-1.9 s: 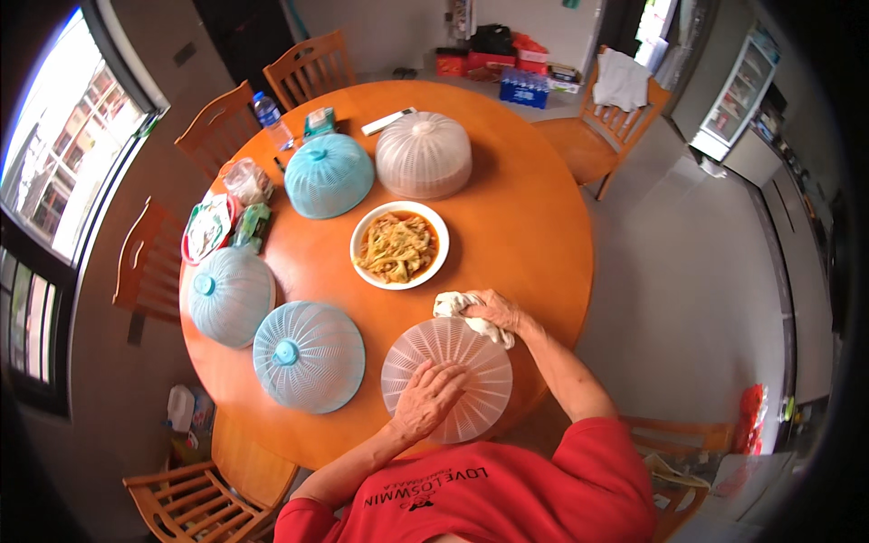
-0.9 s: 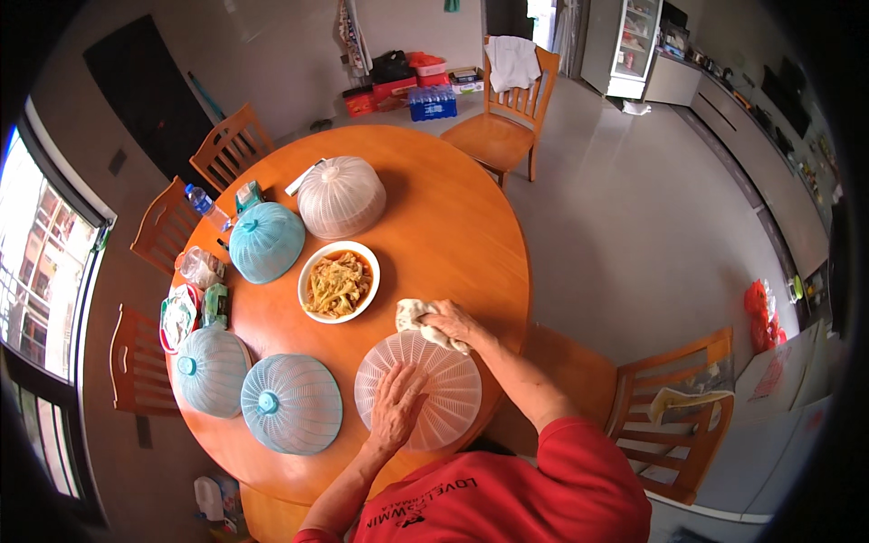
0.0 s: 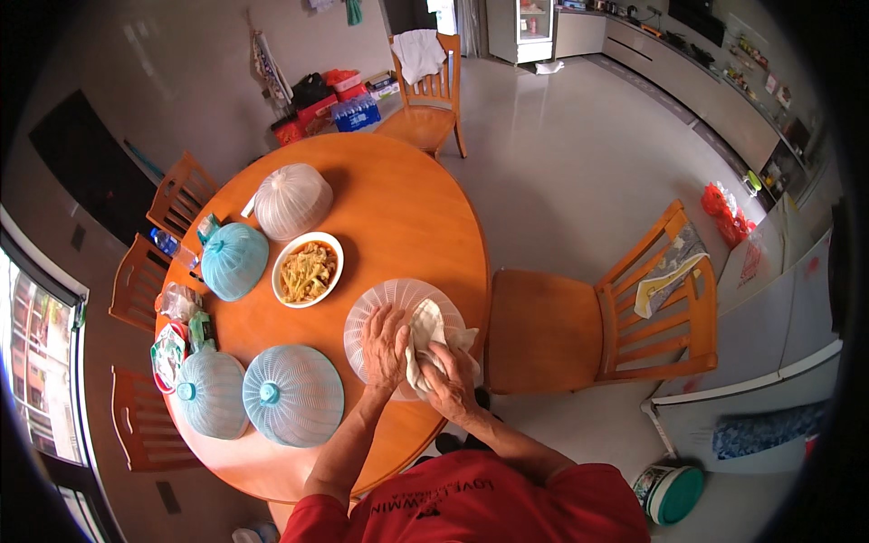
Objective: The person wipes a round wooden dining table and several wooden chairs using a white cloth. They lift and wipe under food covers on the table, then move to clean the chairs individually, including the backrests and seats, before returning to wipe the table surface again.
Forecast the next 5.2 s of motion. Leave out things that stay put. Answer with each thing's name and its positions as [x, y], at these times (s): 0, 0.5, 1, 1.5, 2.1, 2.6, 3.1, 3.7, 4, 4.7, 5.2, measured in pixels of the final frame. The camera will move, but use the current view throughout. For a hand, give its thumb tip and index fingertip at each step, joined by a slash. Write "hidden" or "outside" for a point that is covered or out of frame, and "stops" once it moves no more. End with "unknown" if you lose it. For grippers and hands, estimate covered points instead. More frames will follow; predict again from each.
white cloth: [430, 339] [436, 301] [411, 296] [417, 301] [435, 288] [396, 290] [362, 383] [373, 309] [393, 315] [377, 337] [397, 293]
pale pink mesh food cover: [405, 338] [405, 338] [397, 345] [402, 347] [405, 338] [410, 336] [410, 332] [417, 332] stops
left hand: [408, 327]/[401, 312] [407, 334]/[398, 315] [379, 361]/[327, 363] [390, 365]/[332, 362] [425, 341]/[367, 323] [444, 341]/[381, 322] [443, 354]/[435, 328] stops
right hand: [427, 377]/[422, 363] [438, 299]/[440, 281] [410, 292]/[399, 282] [414, 300]/[402, 286] [450, 301]/[432, 275] [384, 292]/[376, 292] [367, 384]/[365, 385] [381, 315]/[372, 324] [419, 323]/[399, 333] [405, 345]/[394, 354] [403, 308]/[379, 303]

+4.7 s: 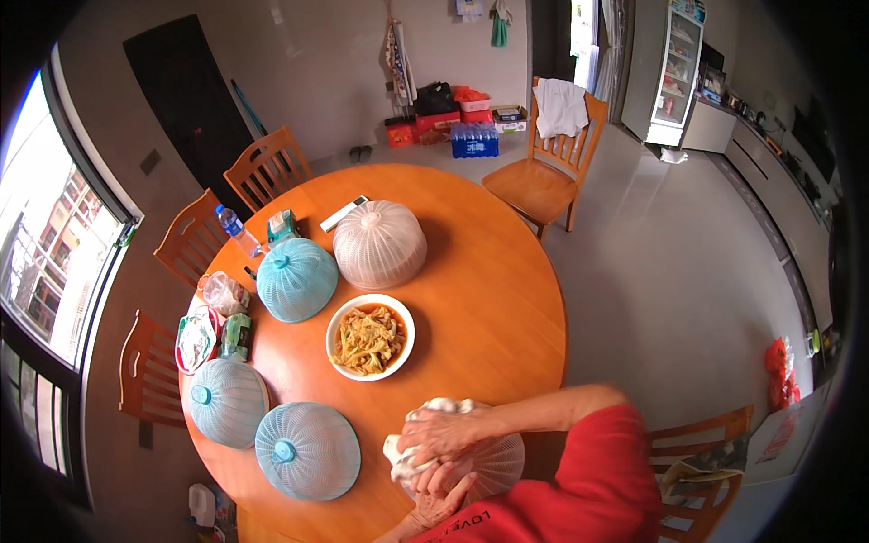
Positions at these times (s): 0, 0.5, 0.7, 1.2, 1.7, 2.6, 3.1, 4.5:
white cloth: [414, 445] [453, 419] [407, 439] [455, 396] [486, 421] [499, 395] [469, 464] [395, 413]
pale pink mesh food cover: [463, 453] [462, 458] [460, 463] [474, 461] [453, 445] [447, 419] stops
left hand: [462, 485]/[476, 475] [463, 484]/[477, 469] [461, 484]/[475, 471] [471, 479]/[481, 469] [456, 450]/[456, 445] [442, 422]/[439, 394] [445, 413]/[442, 388] [407, 431]/[387, 410]
right hand: [438, 464]/[424, 468] [452, 432]/[431, 427] [407, 451]/[393, 459] [453, 403]/[458, 405] [493, 446]/[485, 426] [496, 395]/[498, 379] [469, 459]/[485, 446] [451, 438]/[456, 394]

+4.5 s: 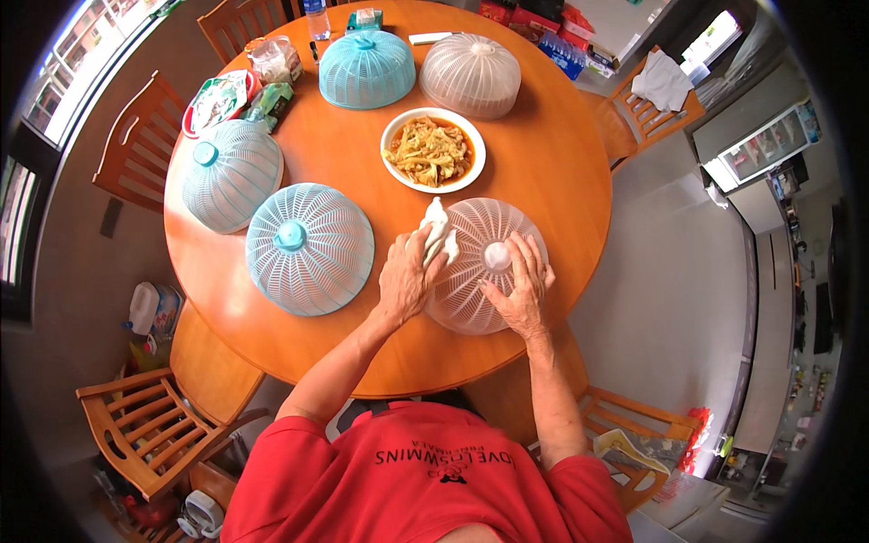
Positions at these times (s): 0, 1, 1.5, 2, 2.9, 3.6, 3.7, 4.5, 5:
white cloth: [437, 233] [376, 303] [376, 303] [376, 303] [376, 303] [411, 321] [405, 317] [411, 327] [411, 327]
pale pink mesh food cover: [483, 265] [480, 286] [479, 296] [478, 298] [486, 299] [309, 258] [303, 252] [337, 201] [440, 153]
left hand: [442, 257]/[429, 227] [487, 326]/[476, 256] [487, 342]/[480, 294] [485, 347]/[479, 306] [449, 356]/[430, 292] [432, 363]/[437, 348] [435, 362]/[435, 348] [252, 303]/[233, 292] [261, 286]/[260, 285]
right hand: [482, 285]/[511, 240] [502, 296]/[518, 289] [509, 297]/[510, 288] [508, 299]/[508, 290] [500, 306]/[515, 282] [330, 250]/[331, 215] [309, 247]/[309, 214] [376, 198]/[383, 168] [458, 137]/[471, 125]

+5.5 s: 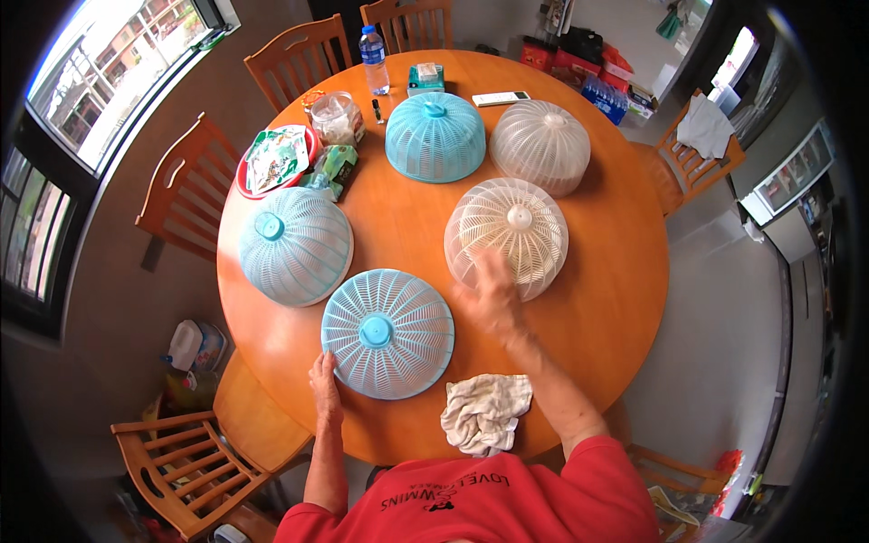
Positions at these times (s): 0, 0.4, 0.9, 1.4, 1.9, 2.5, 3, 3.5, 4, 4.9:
white cloth: [485, 411] [485, 411] [485, 411] [485, 411] [485, 411] [485, 411] [485, 406] [541, 256] [514, 230] [496, 378]
blue mesh food cover: [387, 334] [383, 335] [515, 248] [506, 237] [501, 232] [434, 248] stops
left hand: [326, 354]/[328, 352] [323, 351]/[340, 335] [446, 241]/[435, 229] [447, 229]/[424, 227] [466, 221]/[440, 211] [391, 249]/[370, 220] [424, 269]/[406, 231] [467, 373]/[471, 346] [465, 375]/[467, 346] [458, 357]/[461, 328]
right hand: [457, 283]/[481, 243] [414, 353]/[445, 298] [550, 280]/[589, 248] [569, 230]/[579, 226] [553, 204]/[539, 201] [494, 207]/[487, 211] [464, 430]/[457, 408] [541, 238]/[541, 225] [501, 222]/[509, 203] [473, 404]/[478, 378]

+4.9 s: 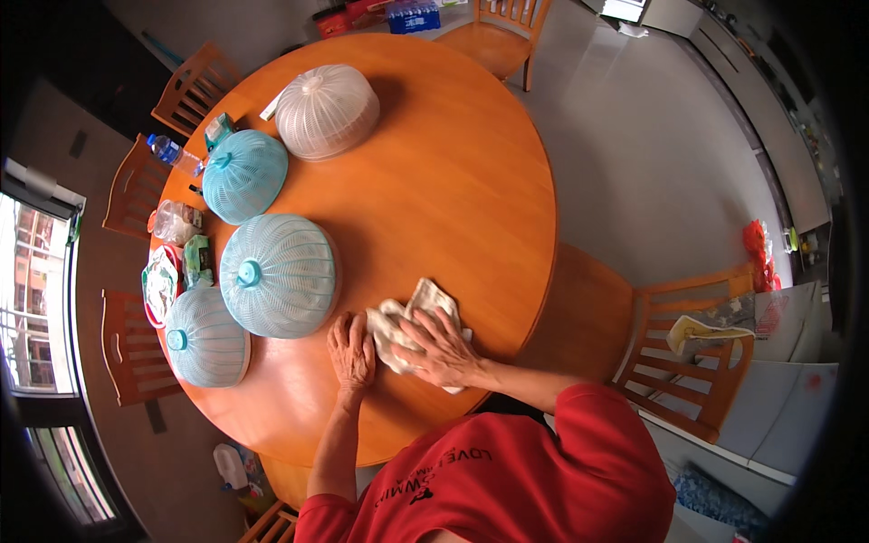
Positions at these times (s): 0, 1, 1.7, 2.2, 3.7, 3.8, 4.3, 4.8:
white cloth: [414, 333] [463, 114] [502, 179] [541, 202] [524, 238] [523, 208] [473, 100] [418, 142]
left hand: [370, 337]/[355, 313] [423, 319]/[392, 298] [415, 320]/[384, 297] [411, 312]/[382, 288] [411, 293]/[387, 268] [414, 284]/[388, 258] [422, 292]/[391, 268] [421, 286]/[390, 262]
right hand: [414, 367]/[397, 344] [439, 131]/[440, 107] [496, 211]/[485, 180] [525, 199]/[554, 177] [506, 259]/[511, 222] [503, 226]/[507, 192] [445, 105]/[451, 88] [400, 159]/[393, 138]

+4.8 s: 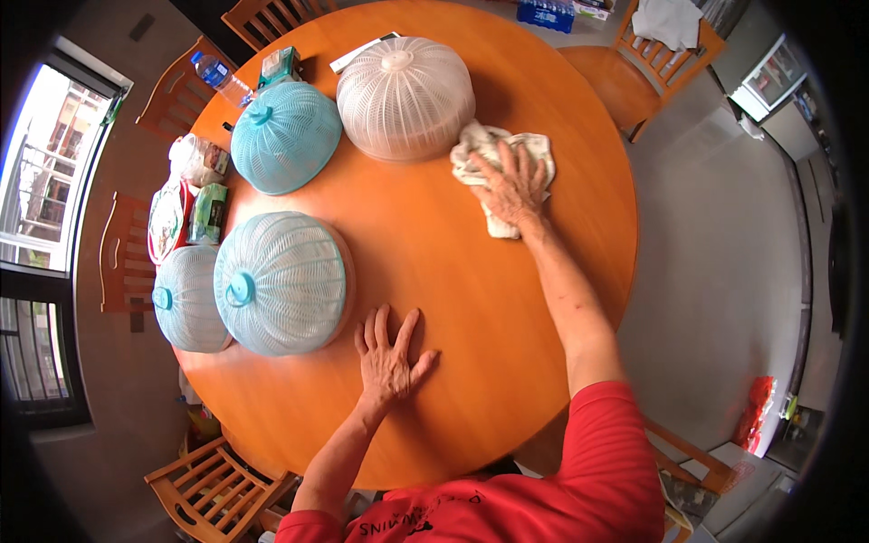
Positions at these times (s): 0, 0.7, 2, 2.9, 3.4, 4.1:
white cloth: [502, 174] [432, 419] [370, 194] [382, 369] [265, 384] [317, 441]
left hand: [435, 353]/[412, 314] [405, 403]/[389, 369] [324, 435]/[282, 382] [292, 425]/[249, 407] [262, 439]/[275, 424] [273, 437]/[286, 428]
right hand: [475, 187]/[476, 158] [412, 443]/[400, 421] [360, 210]/[347, 189] [368, 380]/[356, 356] [266, 403]/[248, 384] [323, 461]/[309, 452]

